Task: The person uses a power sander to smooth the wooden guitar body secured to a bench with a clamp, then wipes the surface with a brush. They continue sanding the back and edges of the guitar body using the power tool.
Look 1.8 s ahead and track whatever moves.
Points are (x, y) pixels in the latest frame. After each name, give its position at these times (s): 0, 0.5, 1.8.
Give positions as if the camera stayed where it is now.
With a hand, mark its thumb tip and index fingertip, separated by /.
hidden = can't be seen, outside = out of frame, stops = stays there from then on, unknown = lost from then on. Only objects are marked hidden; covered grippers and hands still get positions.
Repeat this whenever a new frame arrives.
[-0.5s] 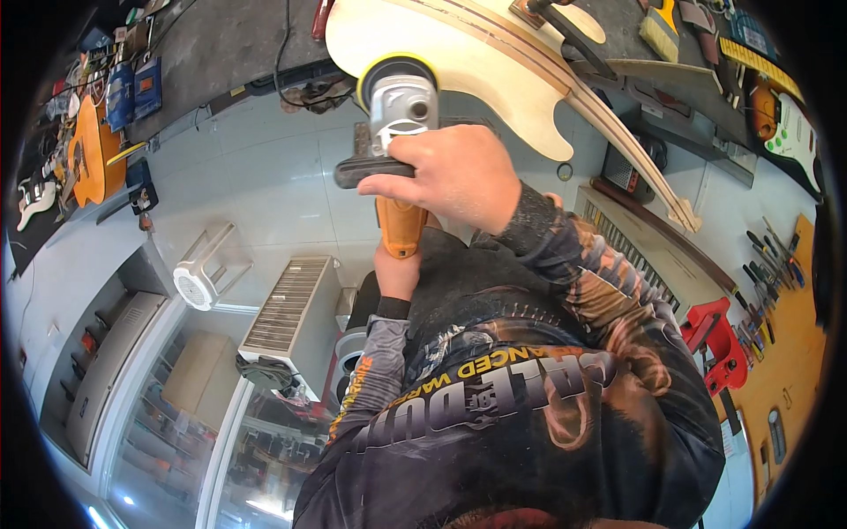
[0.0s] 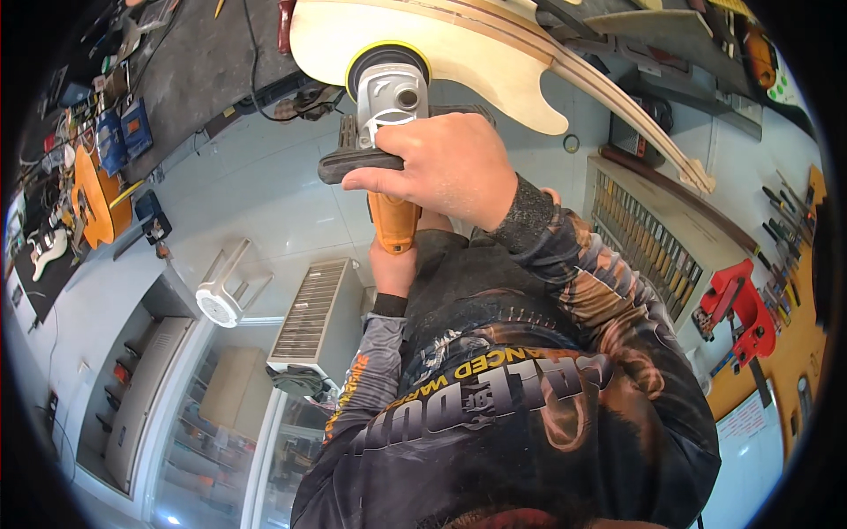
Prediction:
orange and silver power sander: (393, 139) (399, 135) (427, 141)
left hand: (413, 237)/(404, 226) (400, 235)/(392, 224) (387, 232)/(382, 219)
right hand: (355, 189)/(408, 161) (365, 181)/(423, 161) (398, 176)/(454, 172)

